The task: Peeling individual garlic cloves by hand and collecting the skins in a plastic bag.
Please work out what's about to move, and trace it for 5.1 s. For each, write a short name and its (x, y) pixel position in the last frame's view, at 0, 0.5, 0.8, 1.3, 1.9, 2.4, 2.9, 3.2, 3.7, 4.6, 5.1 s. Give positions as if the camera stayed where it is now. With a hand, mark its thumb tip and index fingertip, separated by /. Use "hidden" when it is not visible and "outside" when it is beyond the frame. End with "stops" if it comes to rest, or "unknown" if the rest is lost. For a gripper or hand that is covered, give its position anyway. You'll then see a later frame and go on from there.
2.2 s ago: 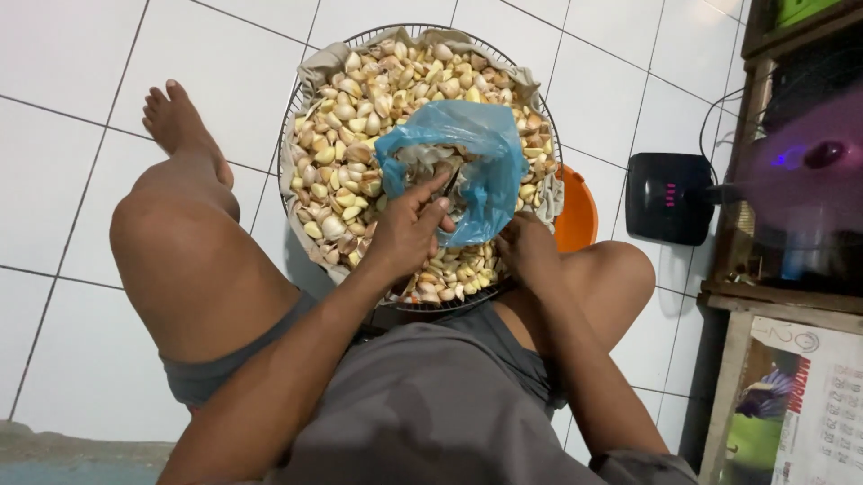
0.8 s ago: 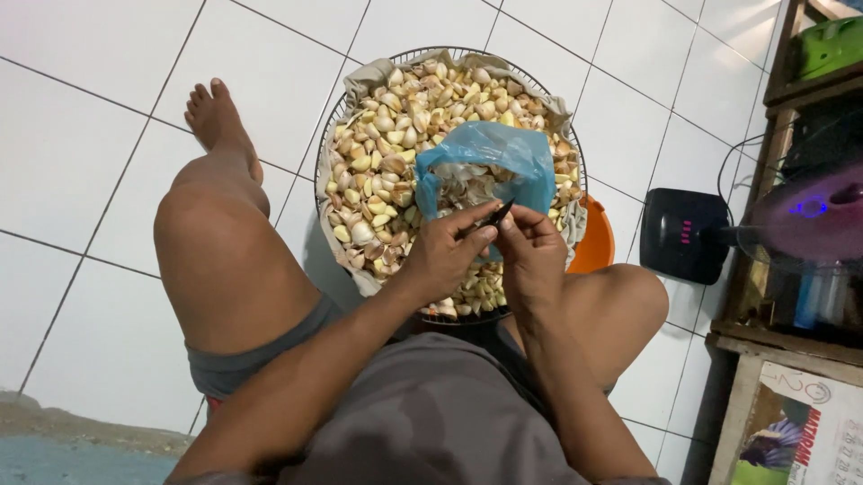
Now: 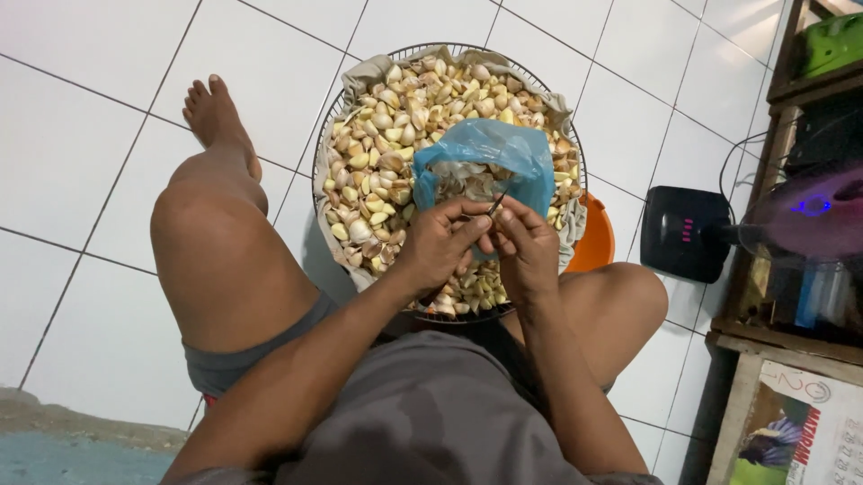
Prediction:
small dark paring knife: (491, 212) (494, 205) (479, 190) (438, 279) (450, 263) (460, 249) (444, 271) (442, 271) (487, 209) (434, 279) (469, 194)
left hand: (485, 219)/(490, 207) (485, 218)/(490, 208) (470, 202)/(473, 190) (478, 218)/(487, 209) (476, 220)/(483, 210) (473, 218)/(482, 220) (477, 218)/(478, 211) (477, 221)/(482, 210) (475, 225)/(479, 210) (473, 219)/(476, 207) (458, 210)/(459, 194)
right hand: (501, 217)/(501, 197) (495, 221)/(507, 198) (494, 225)/(499, 210) (500, 220)/(506, 210) (494, 220)/(491, 215) (501, 217)/(501, 211) (497, 213)/(498, 206) (495, 214)/(502, 210) (494, 214)/(500, 203) (490, 213)/(494, 201) (510, 213)/(508, 193)

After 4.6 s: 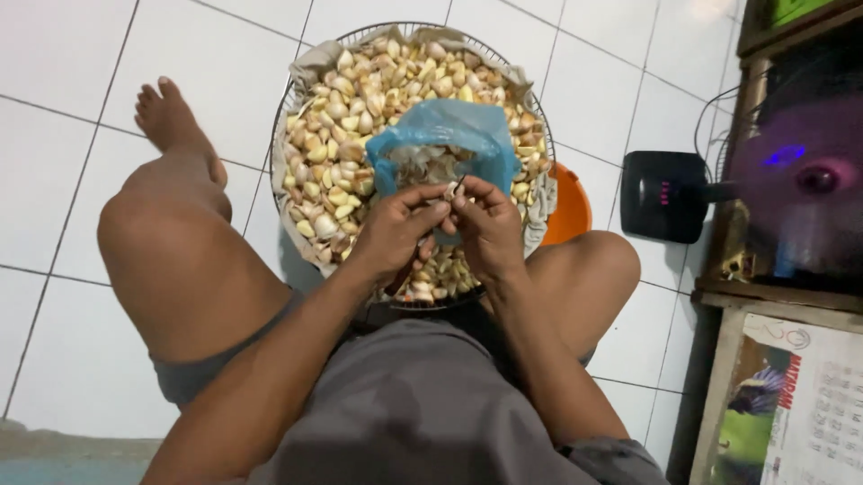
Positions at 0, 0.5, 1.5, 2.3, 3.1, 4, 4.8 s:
small dark paring knife: (409, 269) (436, 180) (441, 185) (426, 190) (421, 189) (423, 194) (425, 201)
left hand: (442, 205)/(446, 192) (426, 197)/(427, 181) (432, 199)/(423, 173) (441, 197)/(435, 165) (429, 195)/(436, 193) (434, 199)/(438, 192) (432, 205)/(435, 189)
right hand: (459, 198)/(463, 184) (479, 195)/(475, 176) (583, 218)/(588, 191) (531, 201)/(532, 187) (513, 222)/(518, 210) (545, 234)/(545, 223) (442, 274)/(426, 254)

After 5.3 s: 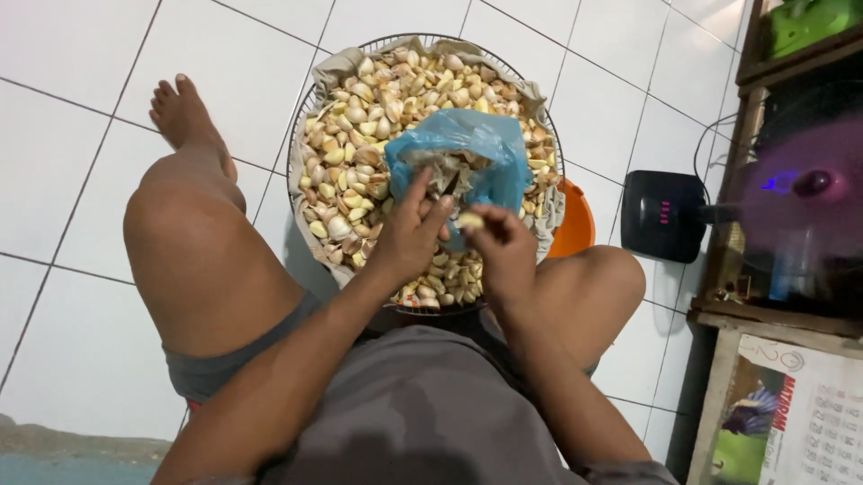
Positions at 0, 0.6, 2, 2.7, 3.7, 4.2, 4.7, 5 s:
small dark paring knife: (449, 187) (454, 206) (416, 279) (442, 193) (450, 198) (471, 222) (467, 212) (469, 211)
garlic clove: (469, 220) (470, 203) (467, 194) (475, 216) hidden hidden hidden hidden
garlic clove: hidden hidden hidden hidden hidden (504, 232) (488, 206) (487, 205)
left hand: (447, 196)/(426, 170) (455, 209)/(462, 177) (448, 204)/(460, 188) (438, 198)/(447, 176) (447, 208)/(443, 169) (470, 238)/(482, 207) (461, 222)/(475, 195) (458, 217)/(473, 198)
right hand: (466, 230)/(475, 212) (468, 198)/(469, 189) (476, 200)/(477, 188) (478, 218)/(491, 189) (464, 279)/(467, 269) (502, 239)/(506, 219) (482, 212)/(499, 204) (487, 212)/(500, 208)

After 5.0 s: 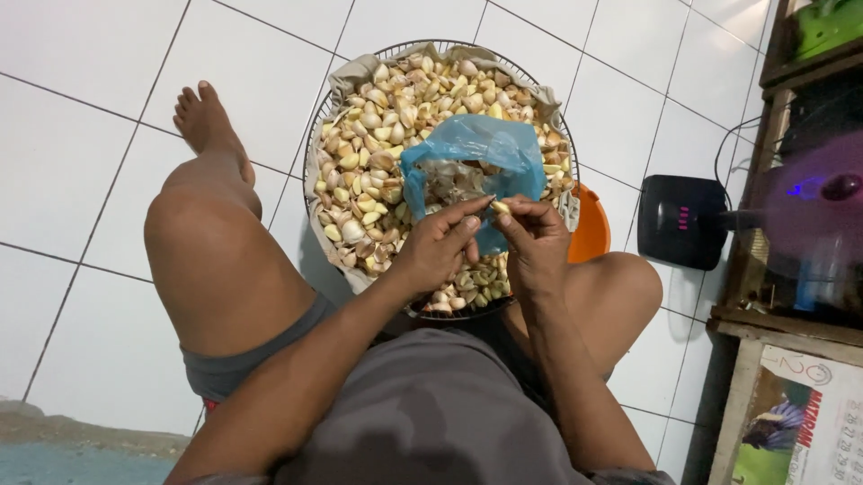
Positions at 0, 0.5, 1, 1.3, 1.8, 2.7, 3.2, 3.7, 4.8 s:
small dark paring knife: (481, 213) (482, 217) (483, 221) (460, 197) (462, 197) (464, 202) (467, 202) (438, 268) hidden
garlic clove: hidden hidden hidden hidden hidden (548, 213) (486, 193) (484, 195) (488, 203)
left hand: (471, 219)/(486, 200) (471, 222)/(486, 200) (476, 226)/(493, 201) (453, 207)/(464, 181) (455, 205)/(442, 172) (458, 210)/(443, 165) (464, 210)/(475, 185) (458, 205)/(470, 191) (466, 215)/(447, 185)
right hand: (499, 215)/(513, 210) (500, 224)/(511, 205) (499, 214)/(505, 200) (501, 223)/(509, 198) (601, 248)/(611, 230) (556, 222)/(558, 203) (494, 203)/(495, 192) (489, 203)/(491, 191) (492, 211)/(499, 204)

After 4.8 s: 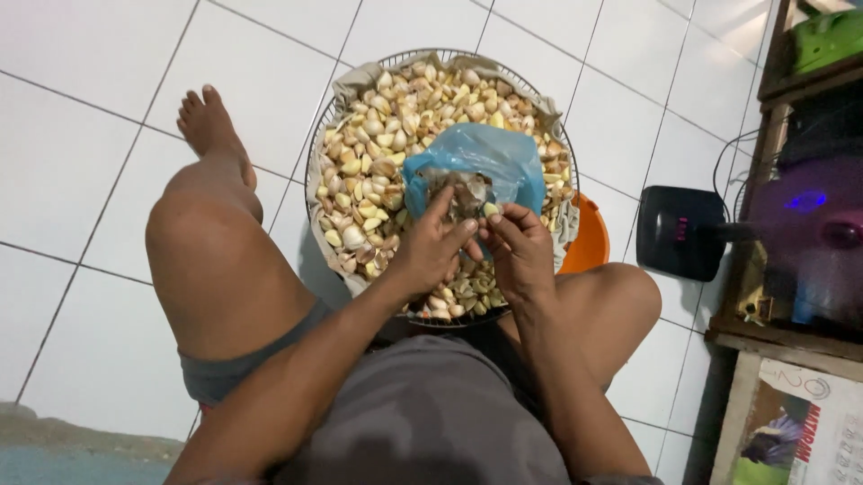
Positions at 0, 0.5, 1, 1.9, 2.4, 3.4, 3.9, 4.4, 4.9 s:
small dark paring knife: hidden (474, 210) (469, 206) (469, 200) (459, 192) (481, 230) (477, 229) (473, 225) (469, 211)
left hand: (469, 222)/(449, 192) (472, 217)/(481, 197) (467, 215)/(474, 191) (467, 205)/(464, 174) (456, 204)/(459, 162) (486, 236)/(501, 205) (482, 239)/(495, 204) (478, 225)/(490, 200) (478, 229)/(476, 193)
right hand: (494, 218)/(501, 211) (494, 217)/(497, 208) (506, 214)/(495, 204) (593, 252)/(600, 233) (526, 242)/(530, 236) (514, 214)/(502, 208) (512, 211)/(510, 205) (501, 214)/(496, 211) (497, 224)/(507, 210)

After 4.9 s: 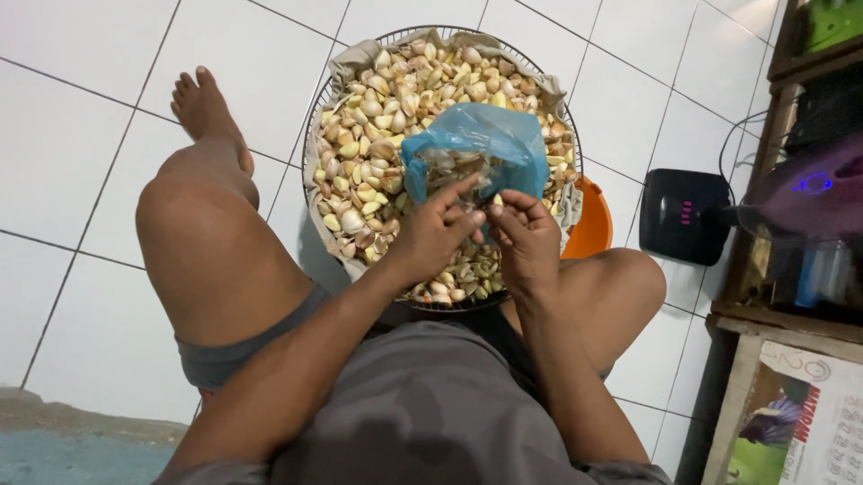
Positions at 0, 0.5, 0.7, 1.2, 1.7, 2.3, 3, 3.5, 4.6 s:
small dark paring knife: (471, 197) (474, 196) (470, 186) (464, 183) (461, 183) (480, 220) (485, 220) (465, 182) (469, 207)
garlic clove: (496, 202) (501, 199) (517, 206) hidden hidden hidden hidden hidden hidden
garlic clove: hidden hidden hidden hidden hidden (513, 235) (501, 222) (491, 212) (494, 193)
left hand: (479, 215)/(478, 178) (467, 206)/(475, 188) (462, 200)/(468, 177) (459, 197)/(464, 166) (455, 196)/(455, 163) (490, 236)/(495, 189) (489, 224)/(503, 189) (462, 191)/(466, 166) (481, 207)/(488, 177)
right hand: (499, 210)/(510, 196) (504, 208)/(502, 192) (520, 213)/(520, 201) (592, 233)/(597, 222) (474, 265)/(491, 253) (525, 228)/(524, 221) (512, 202)/(513, 206) (501, 209)/(494, 185) (504, 195)/(503, 183)

